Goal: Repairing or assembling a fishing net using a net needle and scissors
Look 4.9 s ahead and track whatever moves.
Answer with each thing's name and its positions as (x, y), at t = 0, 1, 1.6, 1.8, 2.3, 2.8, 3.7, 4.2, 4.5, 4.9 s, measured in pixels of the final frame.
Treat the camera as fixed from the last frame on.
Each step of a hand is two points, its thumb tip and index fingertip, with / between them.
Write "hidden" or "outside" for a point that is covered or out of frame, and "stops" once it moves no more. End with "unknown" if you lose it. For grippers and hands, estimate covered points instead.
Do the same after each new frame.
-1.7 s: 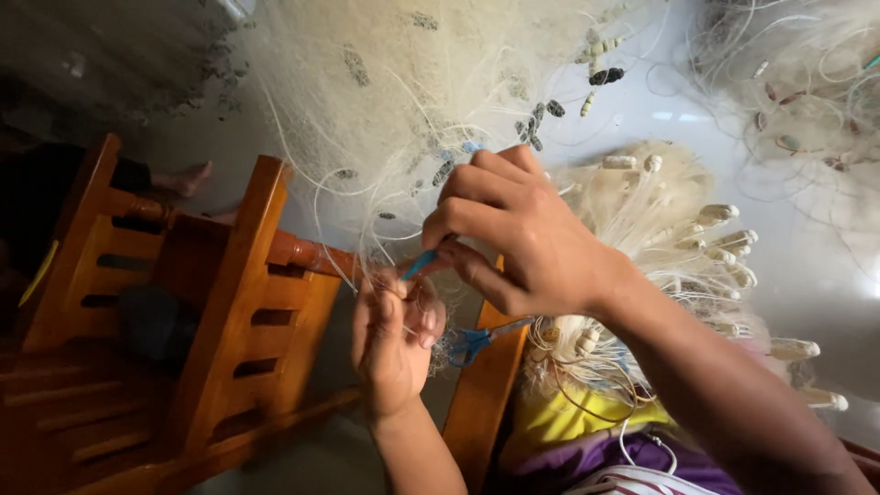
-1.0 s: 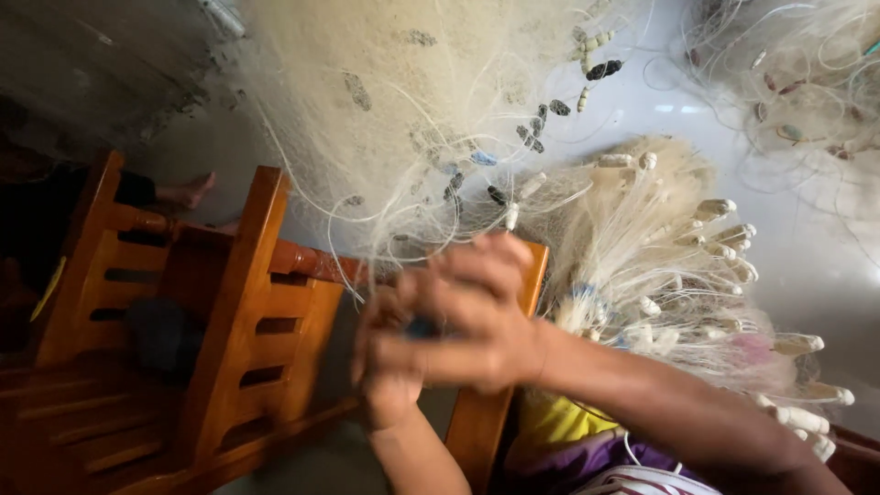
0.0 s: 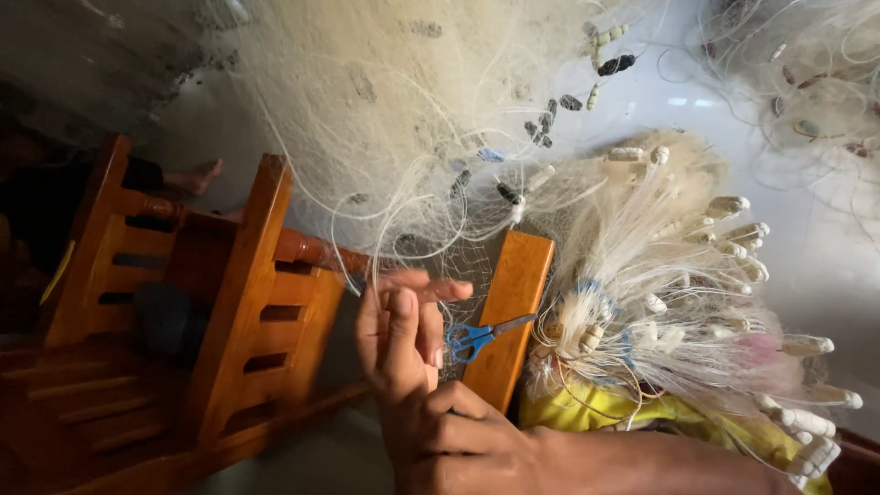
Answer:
blue net needle: hidden hidden hidden (524, 305) (427, 298) (420, 302) (535, 367) (531, 440) (559, 419) (542, 305)
translucent fishing net with dark weights: (413, 117) (394, 123) (370, 127) (361, 136) (363, 137) (393, 134) (419, 142) (424, 150) (417, 148) (412, 132)
left hand: (400, 297)/(423, 278) (396, 289)/(415, 290) (398, 299)/(403, 299) (403, 301)/(409, 306) (399, 308)/(409, 307) (384, 306)/(401, 292) (415, 309)/(425, 312) (436, 339)/(441, 343) (436, 335)/(445, 334) (433, 299)/(440, 298)
right hand: (450, 457)/(416, 457) (395, 490)/(359, 487) (445, 420)/(435, 405) (539, 301)/(516, 302) (432, 292)/(440, 278) (415, 405)/(390, 393) (469, 329)/(470, 318) (493, 405)/(465, 371) (498, 382)/(489, 367) (473, 309)/(474, 299)

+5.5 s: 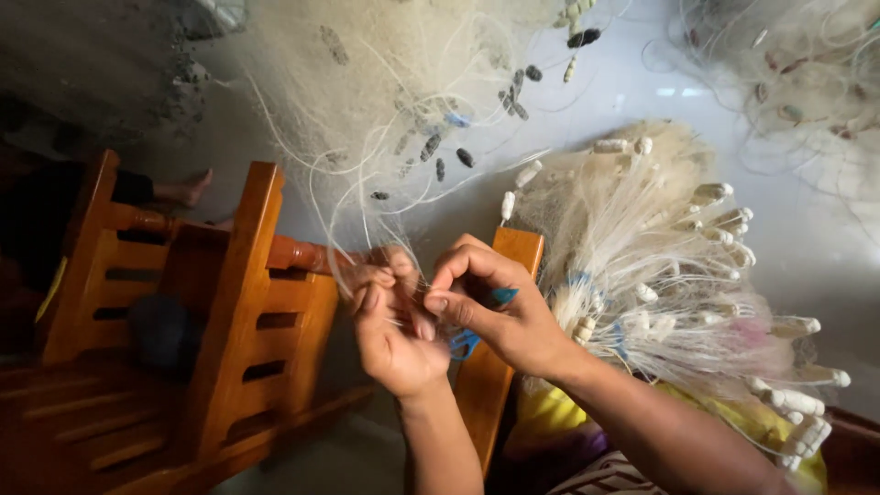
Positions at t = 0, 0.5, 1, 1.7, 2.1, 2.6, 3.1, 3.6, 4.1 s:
blue net needle: (498, 293) (488, 253) (508, 249) (531, 318) (518, 317) (517, 305) (527, 277) (544, 289) (506, 332)
translucent fishing net with dark weights: (392, 107) (376, 105) (359, 116) (360, 142) (374, 143) (419, 123) (428, 117) (422, 117) (393, 126)
left hand: (375, 290)/(390, 290) (378, 281)/(394, 280) (388, 298)/(404, 299) (419, 302)/(429, 310) (419, 310)/(428, 317) (430, 300)/(437, 296) (421, 283)/(427, 269) (427, 280)/(435, 269) (429, 294)/(432, 280)
right hand: (430, 306)/(434, 298) (431, 266)/(425, 259) (452, 258)/(457, 251) (465, 309)/(480, 278) (449, 298)/(448, 281) (464, 283)/(454, 264) (459, 281)/(471, 257) (473, 285)/(481, 268) (461, 293)/(465, 268)

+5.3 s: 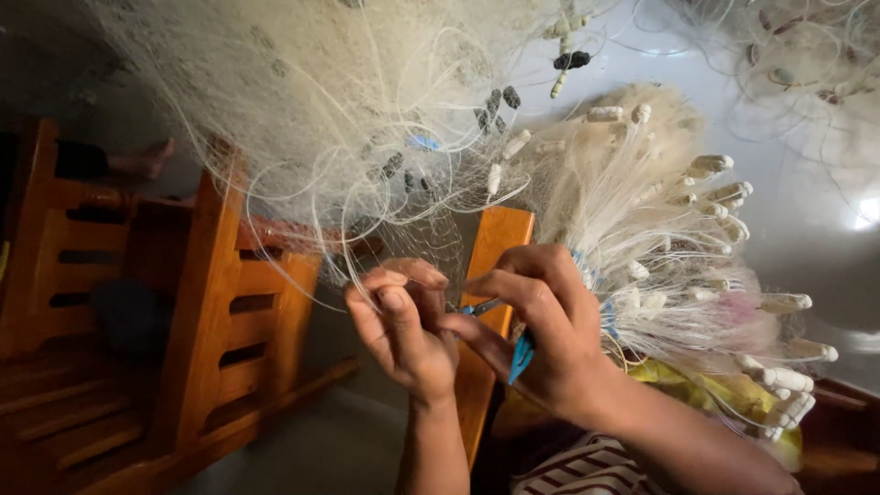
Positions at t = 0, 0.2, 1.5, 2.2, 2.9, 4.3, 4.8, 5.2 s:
blue net needle: (525, 344) (508, 374) (507, 412) (529, 412) (439, 241) (436, 259) (426, 250) (423, 252)
translucent fishing net with dark weights: (330, 107) (329, 114) (374, 115) (409, 70) (383, 79) (320, 97) (334, 96) (360, 97)
left hand: (391, 296)/(403, 291) (393, 296)/(402, 291) (415, 321)/(417, 317) (425, 313)/(389, 292) (370, 273)/(390, 277) (369, 288)/(386, 300) (364, 283)/(384, 294) (368, 276)/(385, 298)
right hand: (449, 322)/(476, 279) (463, 350)/(454, 318) (499, 380)/(450, 356) (492, 392)/(435, 377) (430, 238)/(441, 230) (428, 264)/(433, 261) (416, 255)/(420, 255) (412, 251)/(419, 253)

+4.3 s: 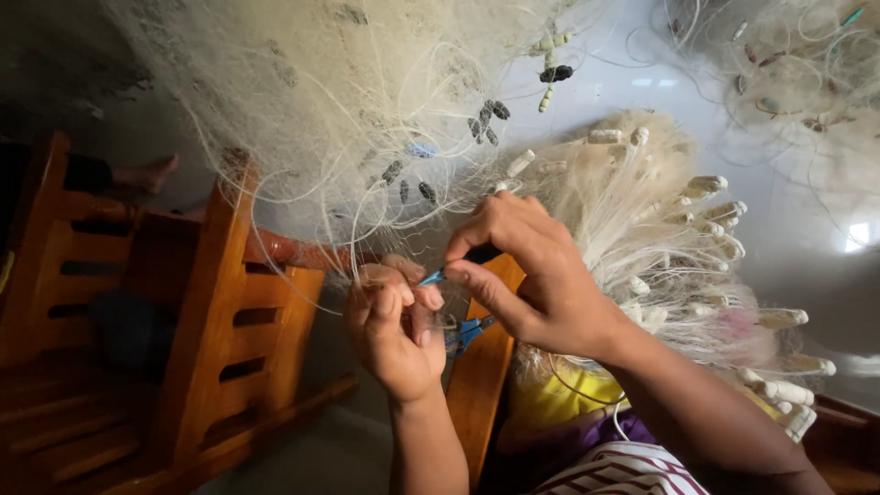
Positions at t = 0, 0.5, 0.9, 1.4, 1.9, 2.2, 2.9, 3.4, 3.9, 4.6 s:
blue net needle: (459, 264) (449, 256) (446, 257) (471, 257) (463, 263) (455, 255) (447, 256) (417, 258) (506, 350) (491, 387)
translucent fishing net with dark weights: (351, 110) (362, 109) (386, 112) (416, 108) (411, 104) (392, 107) (356, 110) (337, 100) (338, 108) (381, 100)
left hand: (390, 292)/(405, 306) (384, 288)/(402, 301) (387, 282)/(402, 305) (397, 287)/(414, 306) (402, 284)/(412, 301) (395, 280)/(410, 298) (383, 276)/(401, 296) (396, 268)/(401, 251) (410, 319)/(431, 311) (412, 306)/(425, 311)
right hand: (452, 268)/(456, 266) (440, 260)/(442, 260) (436, 256)/(441, 258) (468, 256)/(464, 259) (458, 259)/(463, 261) (454, 252)/(456, 254) (448, 250)/(443, 251) (419, 253)/(401, 250) (529, 407)/(505, 391) (516, 402)/(486, 390)

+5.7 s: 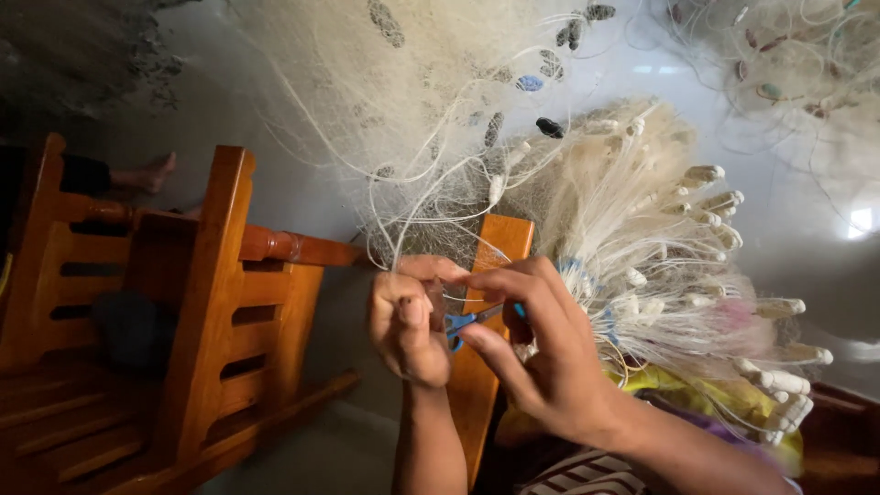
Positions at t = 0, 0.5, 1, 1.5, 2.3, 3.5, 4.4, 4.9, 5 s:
blue net needle: (518, 311) (523, 367) (534, 361) (422, 332) (353, 347) hidden (421, 329) (428, 326) (430, 326)
blue-handled scissors: (470, 320) (470, 320) (470, 320) (470, 320) (468, 336) (433, 297) (419, 298) stops
translucent fishing net with dark weights: (410, 107) (413, 126) (383, 139) (357, 130) (279, 113) (302, 138) (345, 134) (368, 137) (377, 136)
left hand: (413, 303)/(426, 309) (426, 315)/(438, 317) (401, 312)/(411, 312) (366, 301)/(384, 303) (307, 318)/(334, 312) (397, 322)/(409, 318) (377, 306)/(398, 307) (387, 310)/(411, 297) (388, 308)/(411, 302)
right hand: (473, 334)/(472, 287) (489, 347)/(464, 317) (512, 364)/(482, 329) (454, 358)/(455, 345) (490, 343)/(481, 330) (428, 310)/(431, 291) (419, 311)/(425, 294) (437, 303)/(425, 277) (439, 302)/(427, 276)

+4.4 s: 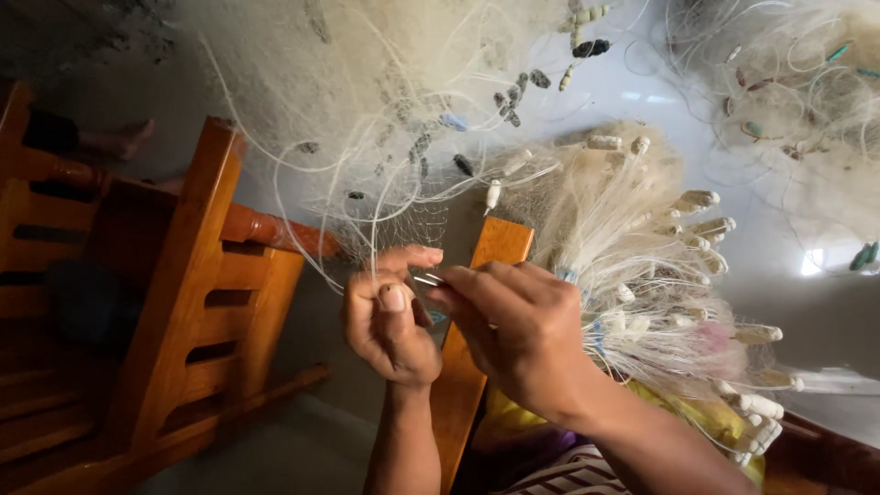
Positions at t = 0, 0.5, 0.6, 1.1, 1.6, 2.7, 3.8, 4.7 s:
blue net needle: (435, 318) (442, 316) (445, 315) (452, 316) (417, 316) (410, 308) (645, 286) (471, 253)
blue-handled scissors: (444, 283) (442, 280) (445, 279) (457, 280) (519, 317) (463, 353) stops
translucent fishing net with dark weights: (378, 107) (403, 114) (412, 113) (429, 117) (415, 119) (370, 119) (342, 104) (362, 98)
left hand: (393, 290)/(410, 294) (404, 294)/(425, 285) (405, 293)/(425, 290) (415, 293)/(430, 291) (370, 281)/(384, 295) (378, 278)/(398, 280) (393, 275)/(405, 289) (416, 273)/(431, 275)
right hand: (435, 299)/(443, 282) (455, 292)/(443, 265) (456, 292)/(445, 264) (462, 295)/(452, 266) (543, 277)/(533, 276) (443, 336)/(437, 314) (619, 296)/(608, 265) (466, 263)/(467, 247)

